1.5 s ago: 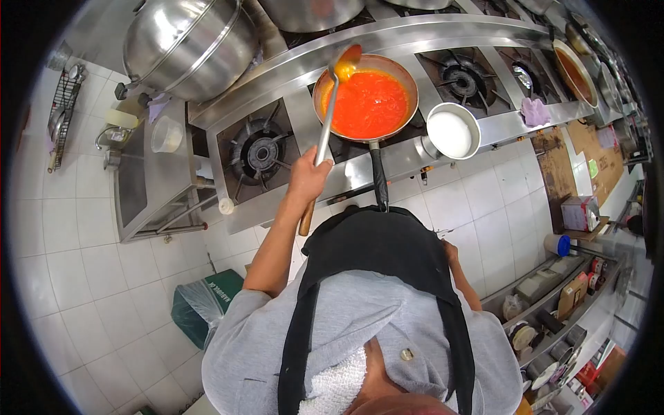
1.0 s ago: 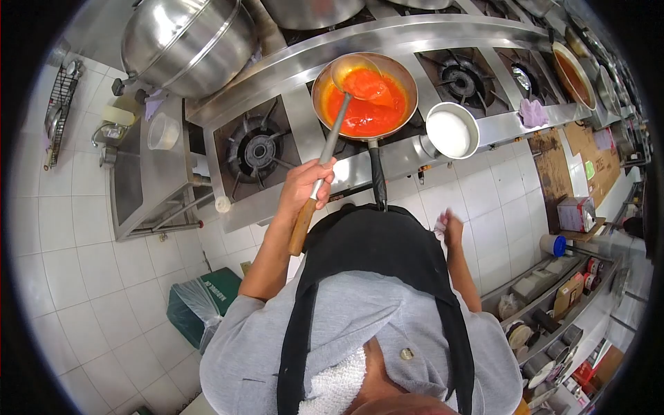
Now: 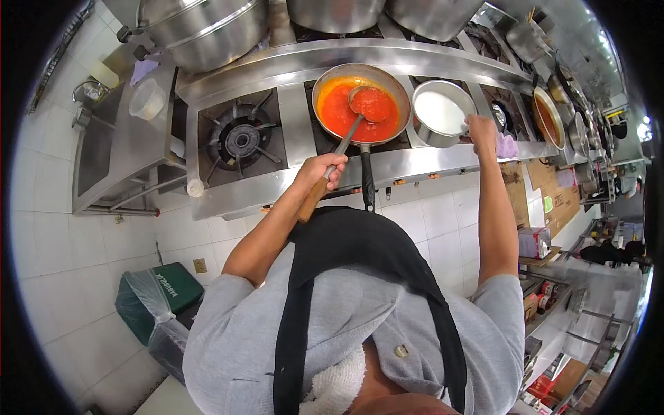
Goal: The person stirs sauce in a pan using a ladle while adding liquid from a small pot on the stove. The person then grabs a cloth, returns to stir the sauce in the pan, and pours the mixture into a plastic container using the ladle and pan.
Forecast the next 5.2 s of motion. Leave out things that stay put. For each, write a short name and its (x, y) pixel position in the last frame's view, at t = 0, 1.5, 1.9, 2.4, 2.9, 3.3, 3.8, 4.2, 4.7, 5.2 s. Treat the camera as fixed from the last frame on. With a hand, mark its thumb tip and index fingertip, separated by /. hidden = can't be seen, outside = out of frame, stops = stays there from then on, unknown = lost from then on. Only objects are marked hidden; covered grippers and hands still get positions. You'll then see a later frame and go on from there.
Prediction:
long metal ladle with wooden handle: (345, 142) (307, 122) (330, 137) (362, 156) (388, 182) (408, 179) (351, 153) (337, 141) (347, 159) (325, 131)
small steel pot of white liquid: (442, 112) (411, 89) (453, 147) (456, 302) (453, 354) stops
left hand: (342, 156)/(345, 163) (301, 151)/(296, 150) (317, 147)/(326, 155) (347, 160)/(351, 169) (388, 173)/(386, 184) (402, 181)/(400, 189) (346, 183)/(339, 189) (334, 164)/(325, 168) (344, 173)/(340, 181) (324, 165)/(322, 159)
right hand: (468, 117)/(464, 122) (447, 100)/(443, 104) (472, 176)/(468, 175) (444, 314)/(442, 312) (444, 354)/(441, 353) (444, 348)/(440, 347) (405, 296)/(400, 297) (472, 264)/(464, 248) (494, 370)/(480, 354) (400, 275)/(399, 277)

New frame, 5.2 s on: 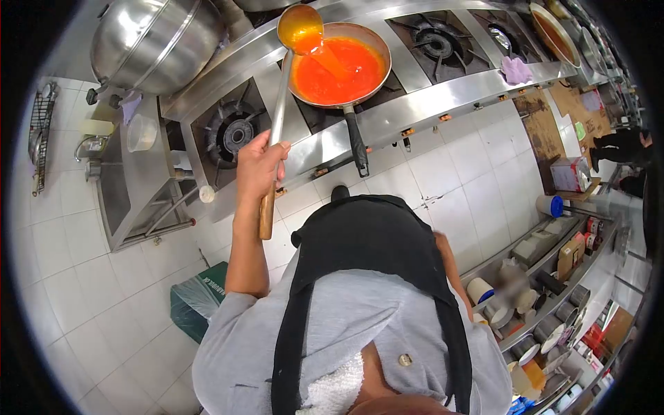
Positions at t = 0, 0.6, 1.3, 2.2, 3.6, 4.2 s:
long metal ladle with wooden handle: (279, 109) (329, 113) (253, 97) (271, 122) (168, 204) (144, 230)
frying pan with black handle: (338, 66) (338, 66) (338, 66) (333, 70) (231, 170) (161, 206)
left hand: (288, 144)/(288, 137) (325, 127)/(333, 129) (261, 136)/(263, 128) (273, 143)/(273, 140) (167, 224)/(171, 221) (138, 156)/(138, 147)
right hand: (428, 232)/(427, 234) (435, 221)/(432, 223) (422, 240)/(419, 243) (331, 142)/(329, 137) (206, 255)/(213, 263) (159, 274)/(162, 277)

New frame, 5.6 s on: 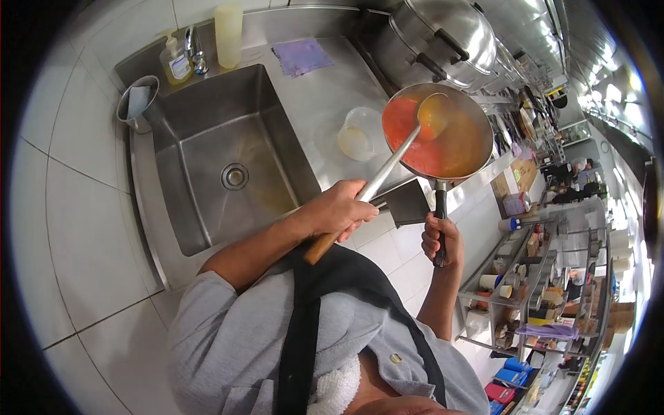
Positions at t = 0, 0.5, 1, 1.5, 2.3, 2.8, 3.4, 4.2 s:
long metal ladle with wooden handle: (386, 170) (377, 166) (370, 165) (355, 166) (361, 164) (373, 157) (383, 147) (398, 156)
frying pan with black handle: (438, 132) (432, 127) (435, 118) (427, 107) (423, 101) stops
left hand: (375, 212)/(373, 208) (366, 212)/(359, 211) (360, 212)/(357, 208) (343, 216)/(345, 201) (352, 213)/(346, 196) (367, 202)/(357, 176) (360, 205)/(355, 176) (394, 204)/(392, 178)
right hand: (435, 217)/(435, 223) (435, 210)/(435, 215) (434, 206)/(432, 208) (422, 206)/(427, 206) (422, 209)/(428, 208) (421, 204)/(423, 202) (424, 202)/(426, 199) (418, 201)/(419, 198)

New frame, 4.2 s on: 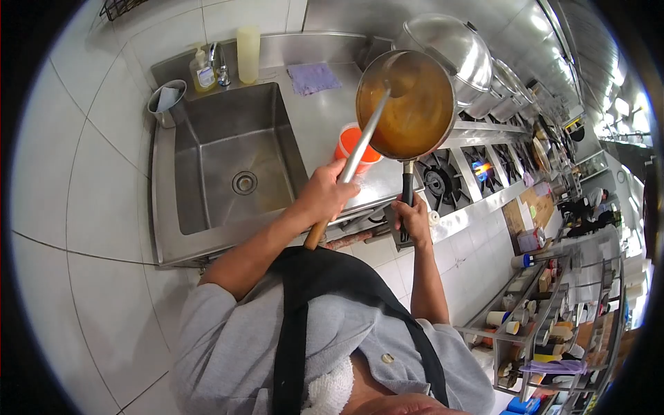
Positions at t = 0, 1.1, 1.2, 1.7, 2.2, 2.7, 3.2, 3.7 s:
long metal ladle with wooden handle: (362, 145) (341, 123) (340, 131) (333, 131) (339, 174) (324, 181) (328, 177) (226, 184)
frying pan with black handle: (406, 106) (411, 101) (413, 98) (409, 102) (402, 98) (393, 96) (386, 78) (246, 147)
left hand: (356, 188)/(358, 168) (319, 168)/(319, 138) (315, 177)/(315, 149) (315, 173)/(311, 146) (308, 216)/(310, 188) (285, 223)/(294, 192) (305, 241)/(298, 212) (230, 209)/(227, 212)
right hand: (397, 202)/(399, 201) (404, 197)/(407, 197) (405, 195)/(407, 195) (402, 200)/(404, 199) (398, 194)/(402, 193) (402, 191)/(407, 190) (388, 178)/(392, 175) (258, 186)/(263, 191)

